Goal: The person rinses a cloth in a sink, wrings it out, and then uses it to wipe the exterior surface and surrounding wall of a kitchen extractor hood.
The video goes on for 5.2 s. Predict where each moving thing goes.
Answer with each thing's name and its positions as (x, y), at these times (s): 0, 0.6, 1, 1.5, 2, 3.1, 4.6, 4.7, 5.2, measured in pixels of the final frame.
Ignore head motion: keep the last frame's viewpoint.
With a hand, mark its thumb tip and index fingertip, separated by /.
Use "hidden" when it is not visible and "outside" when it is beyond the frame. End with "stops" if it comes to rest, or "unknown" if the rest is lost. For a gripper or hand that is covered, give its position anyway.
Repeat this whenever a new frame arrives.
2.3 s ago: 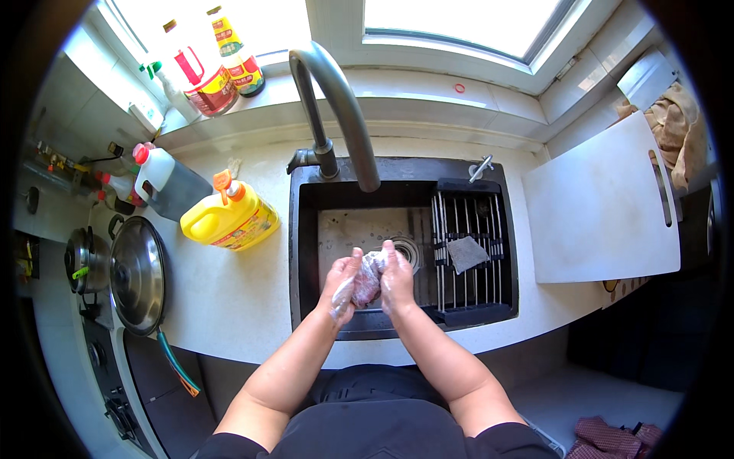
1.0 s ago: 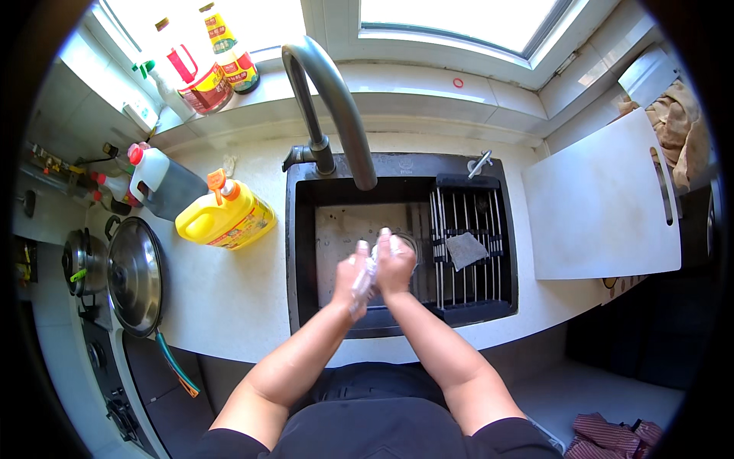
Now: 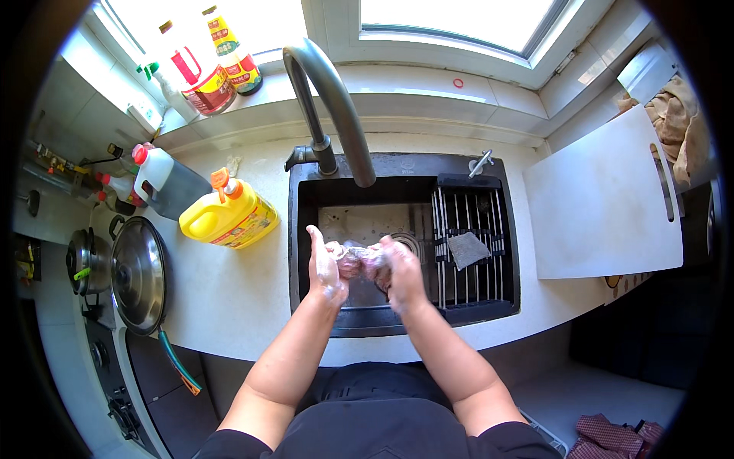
pink and white dishcloth: (361, 263) (359, 271) (367, 266) (357, 272) (374, 272) (360, 272) stops
left hand: (309, 226)/(328, 256) (338, 230)/(354, 256) (344, 231)/(361, 259) (340, 234)/(358, 258) (334, 230)/(348, 257) (334, 229)/(356, 254) (332, 239)/(347, 260) stops
right hand: (382, 242)/(374, 252) (356, 259)/(361, 272) (371, 239)/(373, 252) (365, 243)/(367, 259) (406, 219)/(400, 237) (360, 244)/(364, 263) (347, 264)/(355, 279) (364, 246)/(368, 263) (347, 271)/(355, 285)

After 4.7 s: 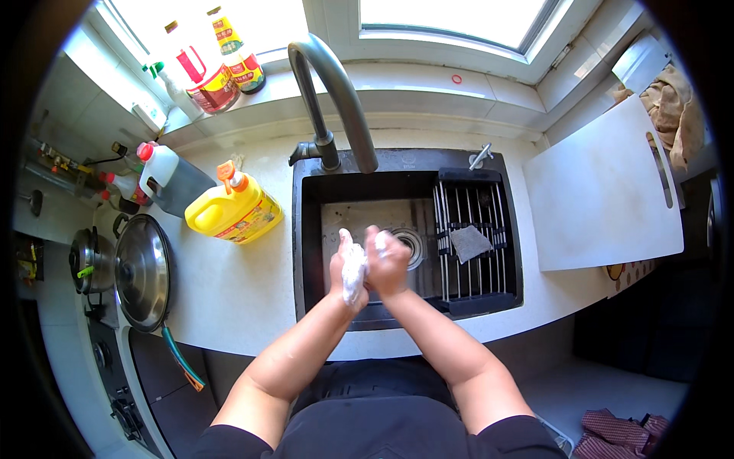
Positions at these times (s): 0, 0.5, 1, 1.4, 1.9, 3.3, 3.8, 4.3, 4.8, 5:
pink and white dishcloth: (360, 266) (360, 264) (374, 275) (376, 263) (375, 252) (371, 262) (363, 261) (367, 275) stops
left hand: (340, 231)/(358, 251) (336, 229)/(353, 249) (340, 230)/(361, 247) (347, 222)/(354, 247) (344, 267)/(344, 254) (335, 233)/(339, 242) (340, 240)/(369, 246) (355, 248)/(368, 259) stops
right hand: (367, 237)/(371, 254) (350, 261)/(358, 275) (395, 218)/(395, 241) (415, 218)/(404, 226) (420, 236)/(419, 230) (405, 252)/(396, 247) (355, 275)/(365, 275) (370, 255)/(373, 262) (361, 263)/(364, 270) (370, 256)/(372, 264)

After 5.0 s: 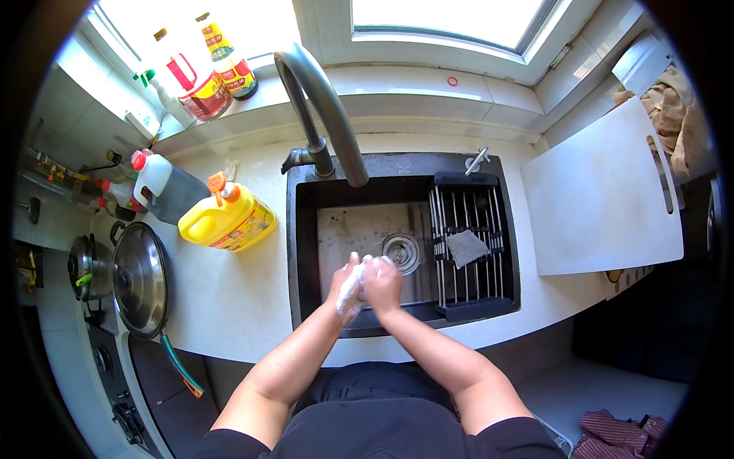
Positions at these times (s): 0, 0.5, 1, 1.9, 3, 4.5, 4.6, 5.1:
left hand: (351, 255)/(367, 267) (353, 254)/(375, 263) (325, 237)/(372, 255) (347, 248)/(365, 257) (356, 257)/(371, 262) (363, 262)/(376, 268) stops
right hand: (366, 264)/(367, 272) (380, 251)/(380, 257) (406, 259)/(362, 270) (360, 274)/(369, 267) (357, 284)/(366, 279) (364, 275)/(375, 269) (367, 269)/(380, 269) (362, 279)/(371, 274)

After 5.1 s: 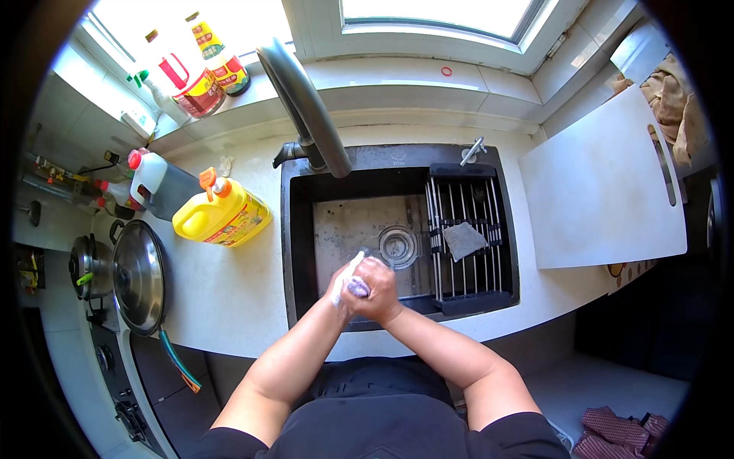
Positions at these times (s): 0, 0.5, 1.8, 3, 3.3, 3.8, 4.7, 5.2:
pink and white dishcloth: (357, 285) (367, 281) (352, 281) (360, 271) (368, 275) (365, 271) (352, 284) (365, 278)
right hand: (355, 272)/(364, 267) (370, 250)/(378, 256) (357, 272)/(363, 272) (349, 271)/(359, 268) (374, 244)/(376, 246) (380, 244)/(372, 250) (347, 269)/(358, 266) (361, 256)/(369, 256)

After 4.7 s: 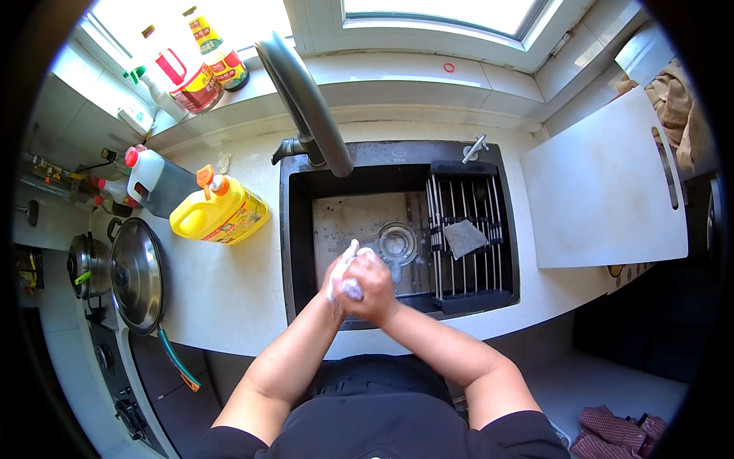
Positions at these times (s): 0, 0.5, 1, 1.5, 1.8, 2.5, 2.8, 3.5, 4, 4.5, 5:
pink and white dishcloth: (352, 283) (365, 277) (354, 279) (360, 274) (362, 274) (353, 286) (357, 276) (362, 264) (352, 275) (356, 278) (368, 273)
left hand: (355, 246)/(370, 249) (359, 250)/(375, 252) (356, 252)/(371, 253) (357, 251)/(372, 254) (361, 250)/(373, 253) (356, 248)/(370, 255) (356, 249)/(367, 255) (324, 234)/(365, 246) (350, 259)/(351, 250) (323, 241)/(351, 246) (343, 255)/(352, 257)
right hand: (347, 268)/(358, 265) (361, 255)/(370, 255) (347, 272)/(357, 264) (352, 272)/(360, 267) (356, 261)/(365, 259) (348, 275)/(359, 271) (347, 271)/(358, 271) (395, 230)/(393, 243) (374, 275)/(374, 264) (394, 275)/(381, 272) (406, 247)/(397, 246)

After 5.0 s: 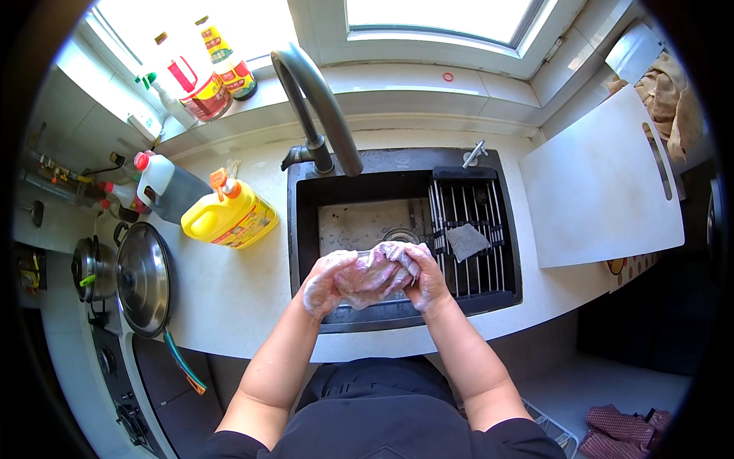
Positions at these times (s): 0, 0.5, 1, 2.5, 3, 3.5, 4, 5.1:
pink and white dishcloth: (374, 273) (354, 279) (369, 275) (356, 278) (365, 266) (354, 267) (365, 258) (361, 262)
left hand: (351, 256)/(358, 258) (345, 244)/(359, 258) (359, 245)/(372, 258) (348, 233)/(355, 255) (347, 230)/(358, 250) (339, 231)/(349, 252) (323, 221)/(335, 241) (344, 228)/(355, 252)
right hand: (411, 248)/(402, 247) (357, 277)/(368, 269) (359, 275)/(371, 272) (347, 270)/(359, 277) (357, 254)/(368, 256) (352, 255)/(363, 258) (391, 232)/(388, 235) (369, 229)/(371, 249)

